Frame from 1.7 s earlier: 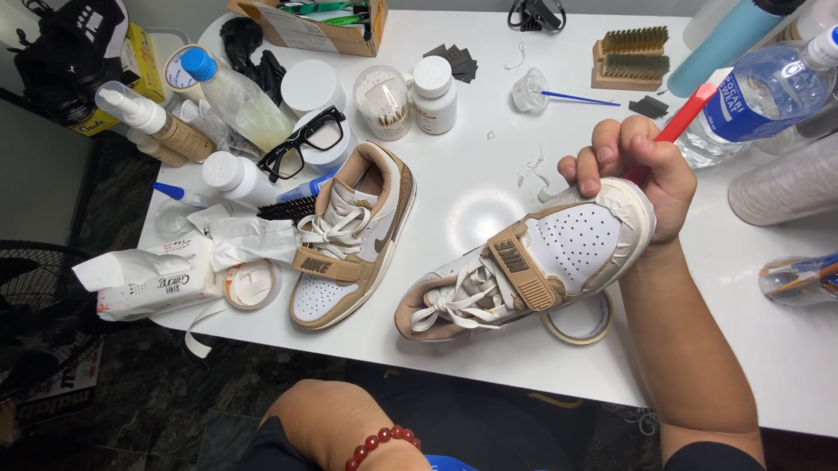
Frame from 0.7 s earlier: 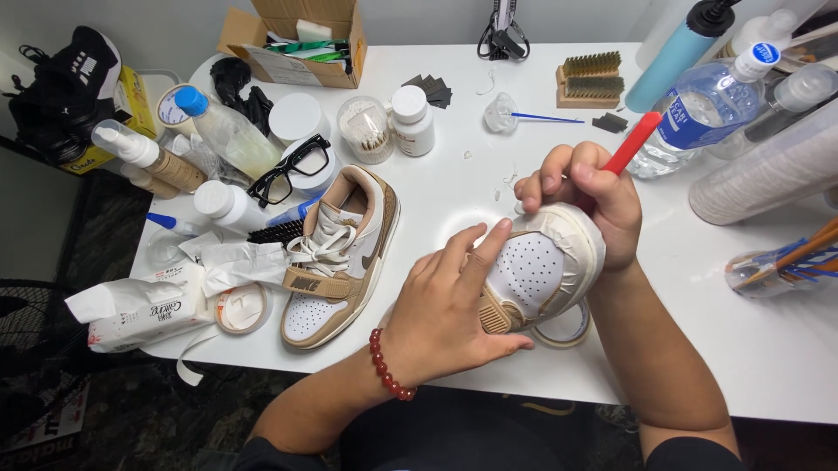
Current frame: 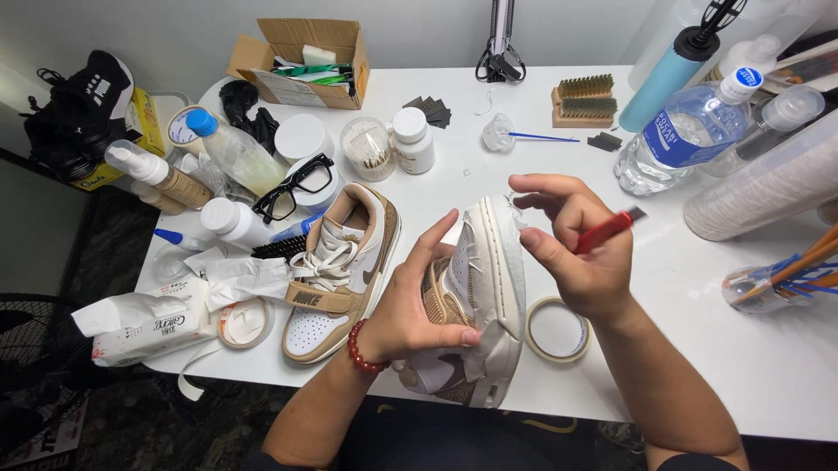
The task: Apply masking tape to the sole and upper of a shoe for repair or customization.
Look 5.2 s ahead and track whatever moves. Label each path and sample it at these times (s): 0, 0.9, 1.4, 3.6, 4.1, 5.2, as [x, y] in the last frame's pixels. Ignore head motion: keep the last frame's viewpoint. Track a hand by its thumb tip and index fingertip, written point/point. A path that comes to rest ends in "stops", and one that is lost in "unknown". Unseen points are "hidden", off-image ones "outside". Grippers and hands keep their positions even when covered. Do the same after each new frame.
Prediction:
white and tan Nike sneaker with masking tape: [474, 301] [489, 290] [469, 293] [444, 325] [441, 319] [448, 288]
red utility knife: [604, 233] [629, 268] [646, 356] hidden outside hidden
left hand: [479, 343]/[454, 212] [495, 349]/[459, 257] [492, 329]/[495, 333] [446, 369]/[452, 372] [451, 371]/[460, 372] [453, 386]/[426, 336]
right hand: [528, 234]/[569, 251] [566, 281]/[577, 289] [565, 330]/[588, 341] outside [608, 446]/outside outside

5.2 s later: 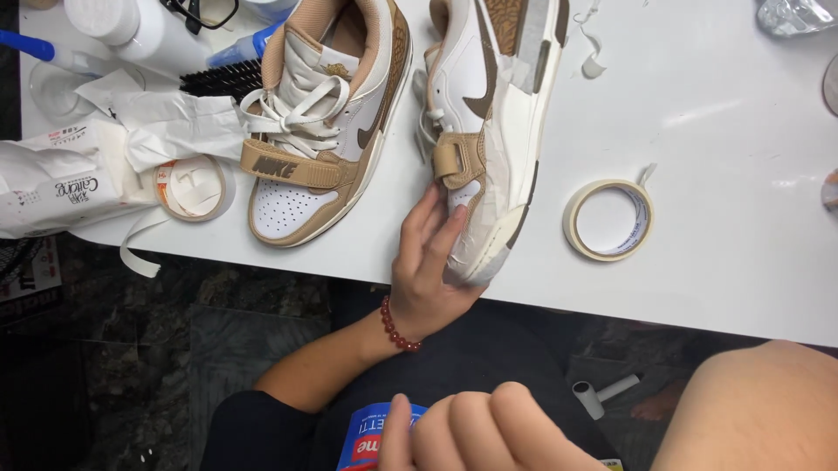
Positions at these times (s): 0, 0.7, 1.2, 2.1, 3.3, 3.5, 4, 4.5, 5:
white and tan Nike sneaker with masking tape: [494, 131] [568, 142] [585, 145] [603, 166] [553, 137] [556, 113] [543, 208] [572, 215] [580, 262]
red utility knife: hidden [661, 210] [682, 277] [714, 324] [658, 294] [631, 241] outside outside [707, 402]
left hand: [487, 260]/[459, 204] [440, 245]/[509, 196] [513, 261]/[496, 258] [533, 276]/[525, 274] [541, 298]/[462, 237] [554, 240]/[442, 153] [492, 229]/[461, 62] [504, 227]/[522, 114] [522, 339]/[496, 212]
right hand: [438, 409]/[413, 395] [647, 233]/[609, 197] [585, 286]/[614, 238] [599, 279]/[662, 264] [585, 315]/[584, 225] [653, 266]/[586, 193] outside [818, 330]/outside [630, 371]/[713, 363]

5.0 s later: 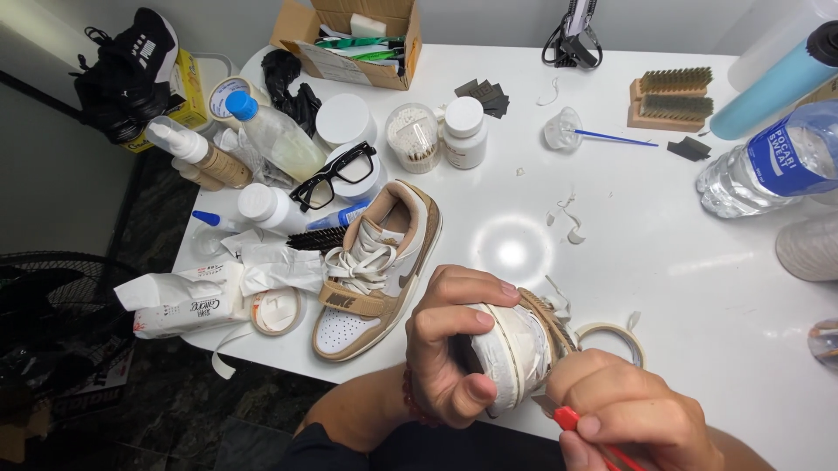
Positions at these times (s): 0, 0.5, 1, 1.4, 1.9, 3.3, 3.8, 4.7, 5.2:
white and tan Nike sneaker with masking tape: [520, 348] [517, 367] [518, 348] [508, 306] [511, 299] [501, 300] [501, 302] [503, 305] [516, 311]
red utility knife: [596, 442] [571, 466] [590, 461] [602, 425] [588, 421] [612, 386] [597, 408] [608, 410] [585, 427]
left hand: [490, 385]/[482, 320] [483, 427]/[472, 352] [485, 413]/[467, 340] [465, 360]/[466, 269] [477, 359]/[461, 263] [463, 321]/[472, 275] [423, 322]/[454, 267] [475, 379]/[465, 341] [494, 399]/[480, 365]
right hand: [560, 428]/[590, 412] [532, 436]/[564, 427] [544, 430]/[567, 418] [541, 380]/[555, 359] [533, 373]/[550, 358] [551, 352]/[556, 338] [533, 368]/[544, 351] [547, 370]/[555, 356] [540, 396]/[560, 384]

